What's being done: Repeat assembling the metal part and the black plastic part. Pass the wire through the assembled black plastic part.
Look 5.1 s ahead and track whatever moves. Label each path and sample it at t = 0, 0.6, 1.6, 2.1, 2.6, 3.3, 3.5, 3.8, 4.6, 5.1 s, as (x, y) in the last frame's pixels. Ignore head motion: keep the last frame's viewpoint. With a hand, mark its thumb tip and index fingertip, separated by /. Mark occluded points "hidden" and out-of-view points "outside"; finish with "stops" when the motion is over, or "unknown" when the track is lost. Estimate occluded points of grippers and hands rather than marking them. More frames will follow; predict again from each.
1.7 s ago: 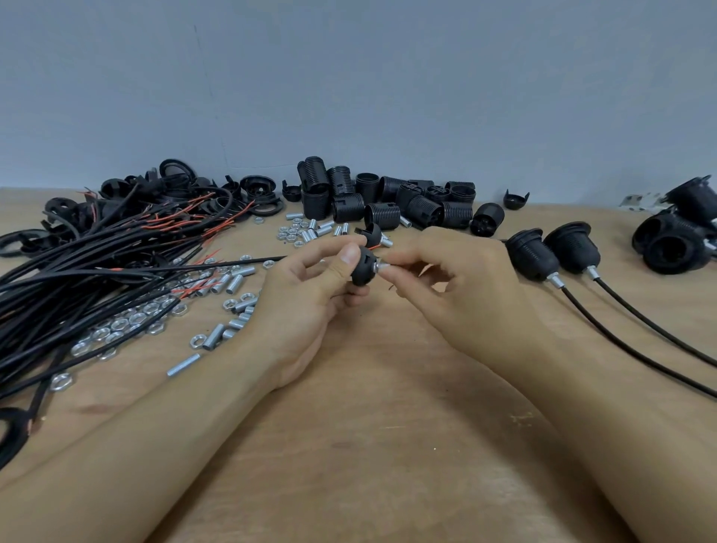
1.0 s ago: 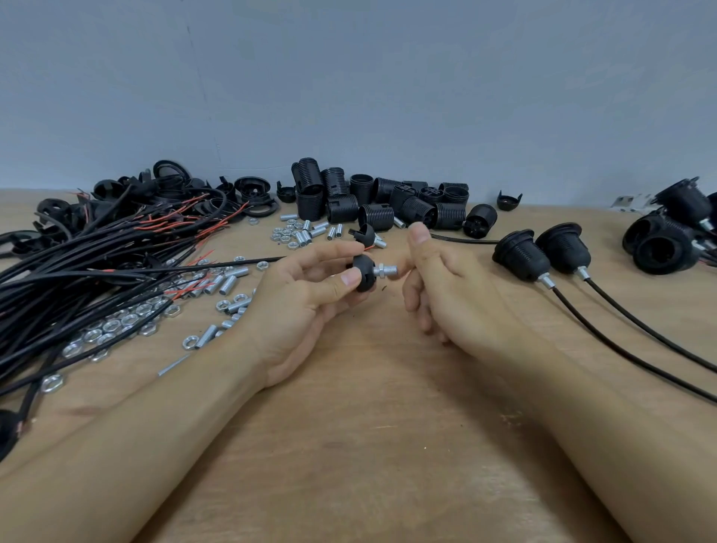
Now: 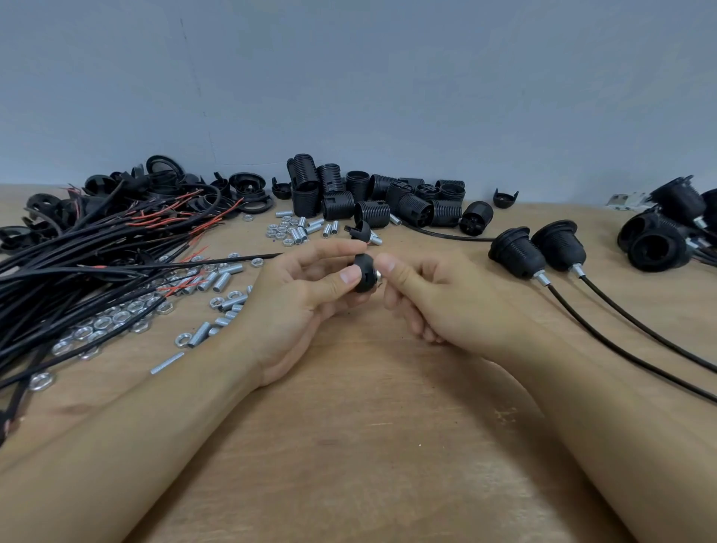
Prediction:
black plastic dome cap: (364, 273) (364, 274) (378, 255) (410, 238) (408, 236) (403, 242) (395, 252) (394, 252) (376, 257) (377, 256)
threaded metal tube with nut: (379, 274) (384, 272) (391, 259) hidden hidden hidden hidden hidden hidden hidden
black cable with red and black leads: (146, 266) (146, 266) (221, 261) (215, 251) (132, 80) (237, 191) (228, 188) (215, 182) (218, 182) (220, 194)
left hand: (356, 277)/(366, 249) (356, 277)/(366, 250) (200, 259)/(199, 238) (199, 250)/(201, 251) (153, 117)/(174, 114) (268, 189)/(270, 194) (263, 188)/(262, 193) (257, 181)/(255, 186) (273, 193)/(271, 197) (269, 194)/(276, 206)
right hand: (377, 250)/(387, 301) (387, 233)/(385, 299) (397, 240)/(393, 280) (426, 225)/(419, 265) (425, 226)/(416, 264) (419, 252)/(399, 274) (412, 266)/(395, 279) (408, 267)/(391, 278) (392, 272)/(380, 271) (396, 264)/(377, 255)

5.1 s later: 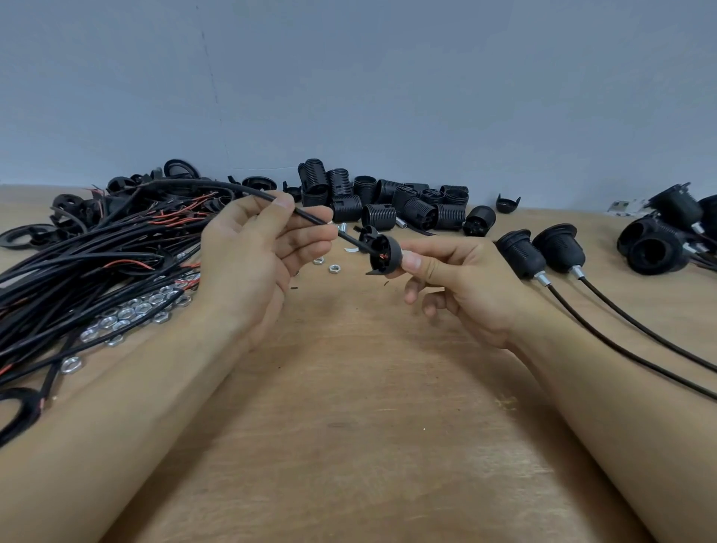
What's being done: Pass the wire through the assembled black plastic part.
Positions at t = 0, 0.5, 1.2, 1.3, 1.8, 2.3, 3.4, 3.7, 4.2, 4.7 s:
black plastic dome cap: (384, 254) (397, 242) (398, 240) (399, 240) (404, 231) (387, 245) (372, 252) (376, 264) (412, 327) (438, 348)
threaded metal tube with nut: hidden hidden hidden hidden hidden (410, 247) (386, 265) (387, 282) (432, 341) (460, 356)
black cable with red and black leads: (249, 190) (250, 196) (248, 206) (249, 207) (237, 182) (220, 181) (368, 247) (400, 306) (476, 358) (485, 365)
left hand: (286, 194)/(293, 205) (281, 193)/(285, 198) (280, 201)/(292, 202) (283, 202)/(295, 207) (280, 188)/(270, 180) (275, 186)/(268, 185) (327, 212)/(342, 235) (360, 249)/(371, 263) (374, 270)/(385, 275) (374, 256)/(367, 278)
right hand: (403, 261)/(385, 253) (414, 251)/(390, 250) (414, 249)/(390, 249) (415, 249)/(391, 249) (418, 246)/(395, 244) (409, 259)/(389, 241) (382, 276)/(386, 284) (387, 291)/(372, 298) (387, 282)/(370, 282) (382, 280)/(368, 280)

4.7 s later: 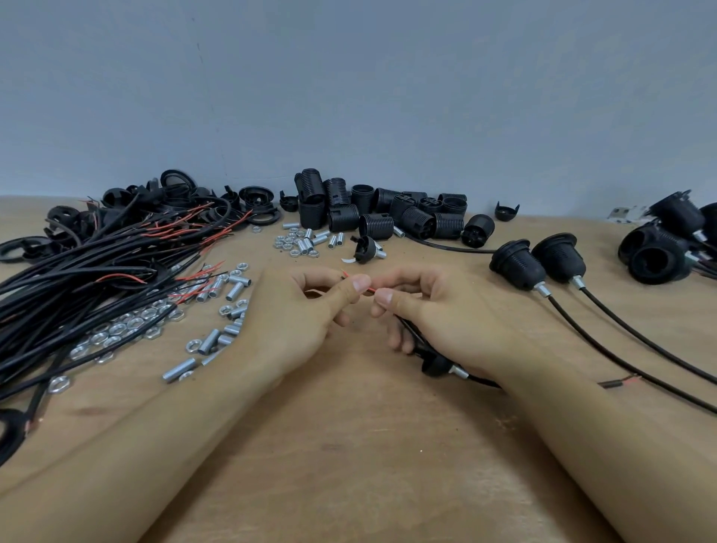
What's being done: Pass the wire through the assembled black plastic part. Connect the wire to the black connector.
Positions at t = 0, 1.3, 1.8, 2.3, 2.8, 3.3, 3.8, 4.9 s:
black plastic dome cap: (436, 364) (444, 326) (448, 323) (426, 338) (418, 340) hidden hidden hidden
threaded metal tube with nut: (458, 372) (457, 344) (458, 342) hidden hidden hidden hidden hidden
black cable with red and black leads: (484, 382) (488, 378) (493, 381) (482, 385) (425, 277) (420, 286) (429, 286) (423, 289)
black threaded socket connector: (376, 226) (388, 221) (366, 271) (341, 271) (352, 274) (352, 276) (358, 277) (352, 279)
left hand: (369, 270)/(363, 292) (374, 222)/(373, 212) (355, 254)/(375, 264) (345, 245)/(358, 272) (355, 251)/(358, 276) (350, 258)/(367, 277) (342, 259)/(360, 280) (342, 262)/(364, 289)
right hand: (378, 293)/(364, 293) (436, 228)/(429, 250) (419, 232)/(420, 244) (385, 248)/(388, 265) (379, 252)/(385, 267) (371, 259)/(378, 268) (379, 268)/(383, 275) (370, 272)/(374, 279)

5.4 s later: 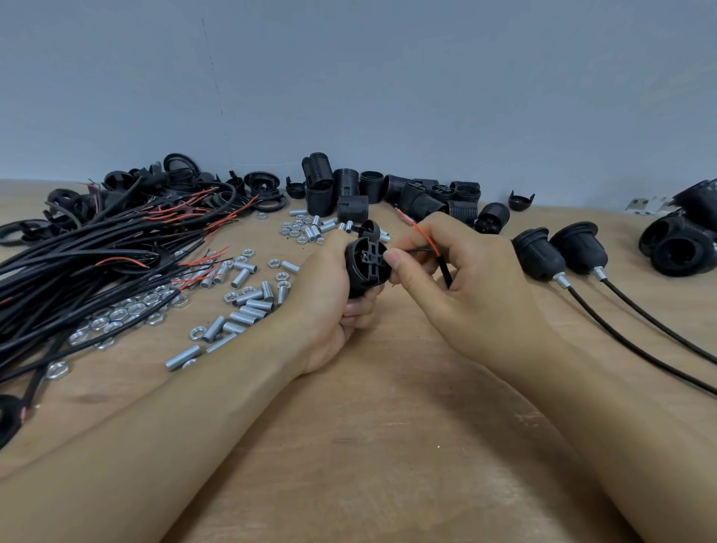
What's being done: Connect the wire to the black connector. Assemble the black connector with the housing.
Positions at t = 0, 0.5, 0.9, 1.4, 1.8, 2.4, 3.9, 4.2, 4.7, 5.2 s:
black plastic dome cap: hidden hidden (442, 324) hidden hidden hidden hidden (490, 331) (465, 315) (443, 303)
threaded metal tube with nut: hidden hidden hidden hidden hidden hidden hidden (514, 347) (486, 337) (468, 319)
black cable with red and black leads: (445, 272) (445, 272) (399, 249) (450, 268) (389, 264) (392, 270) (448, 272) (556, 365) (555, 372) (537, 353)
black threaded socket connector: (367, 263) (365, 265) (370, 267) (368, 268) (376, 275) (381, 277) (378, 272) (376, 269) (370, 266) (348, 250)
left hand: (357, 245)/(384, 272) (361, 245)/(379, 274) (366, 243)/(376, 275) (364, 245)/(377, 272) (370, 248)/(374, 273) (375, 246)/(373, 274) (358, 247)/(363, 269) (360, 241)/(365, 269) (351, 226)/(350, 266) (335, 210)/(346, 237)
right hand: (392, 251)/(396, 258) (391, 250)/(391, 261) (410, 224)/(393, 196) (399, 247)/(390, 251) (404, 249)/(393, 258) (414, 263)/(406, 271) (397, 262)/(390, 263) (464, 196)/(449, 230) (468, 340)/(437, 291) (444, 300)/(413, 279)

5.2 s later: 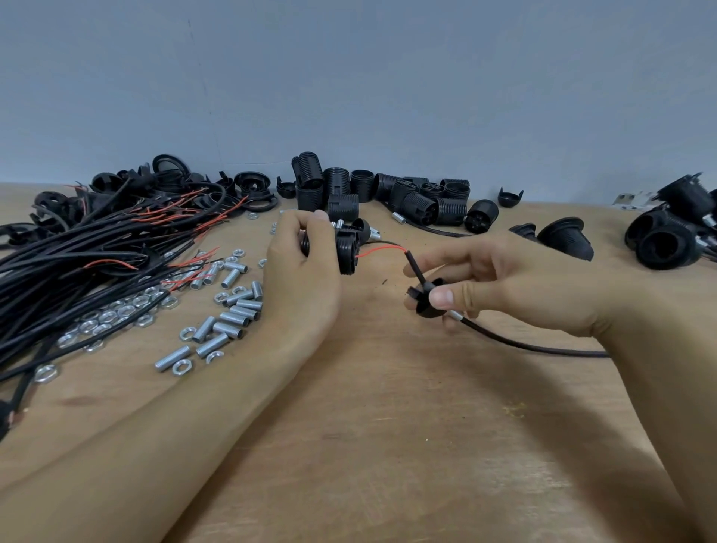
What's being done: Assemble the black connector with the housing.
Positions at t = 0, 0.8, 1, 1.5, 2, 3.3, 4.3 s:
black plastic dome cap: (430, 299) (418, 301) (412, 286) (407, 285) (409, 289) (398, 288) (388, 272)
threaded metal tube with nut: (455, 315) (441, 305) (438, 303) (429, 297) hidden (423, 292) (413, 286)
black cable with red and black leads: (521, 346) (402, 278) (468, 318) (485, 330) (492, 331) (464, 334) (475, 353)
black threaded socket connector: (336, 249) (330, 243) (326, 243) (369, 269) (374, 278) (367, 281) (362, 261)
left hand: (322, 210)/(334, 236) (384, 234)/(342, 225) (376, 237)/(338, 224) (376, 217)/(374, 237) (369, 218)/(378, 253) (356, 234)/(357, 265) (351, 219)/(358, 232)
right hand: (431, 296)/(401, 276) (403, 310)/(381, 272) (408, 293)/(387, 255) (393, 259)/(381, 244) (397, 272)/(381, 245) (390, 256)/(392, 269) (389, 254)/(371, 264)

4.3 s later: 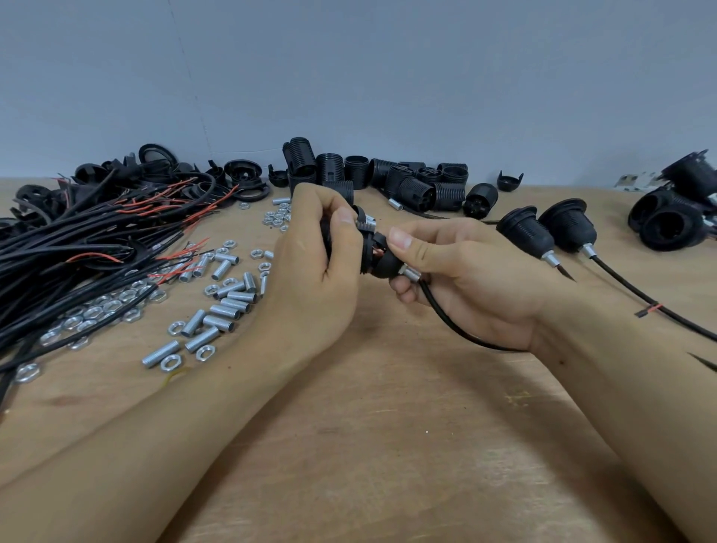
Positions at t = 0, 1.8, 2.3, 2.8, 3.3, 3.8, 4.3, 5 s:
black cable with red and black leads: (476, 340) (490, 349) (492, 357) (493, 354) (497, 353) (500, 353) (512, 359) (521, 357)
black threaded socket connector: (356, 247) (366, 263) (364, 260) (348, 256) (352, 275) (355, 265) (370, 244) (372, 242)
black plastic flange ring: (242, 169) (242, 169) (242, 169) (242, 169) (261, 174) (277, 178) (339, 240) (339, 236)
left hand: (343, 203)/(351, 217) (347, 228)/(371, 192) unknown
right hand: (385, 240)/(366, 251) (387, 248)/(366, 287) (385, 239)/(356, 281) (372, 247)/(351, 267) (362, 262)/(352, 274) (366, 252)/(354, 268) (385, 248)/(376, 236) (379, 254)/(378, 228)

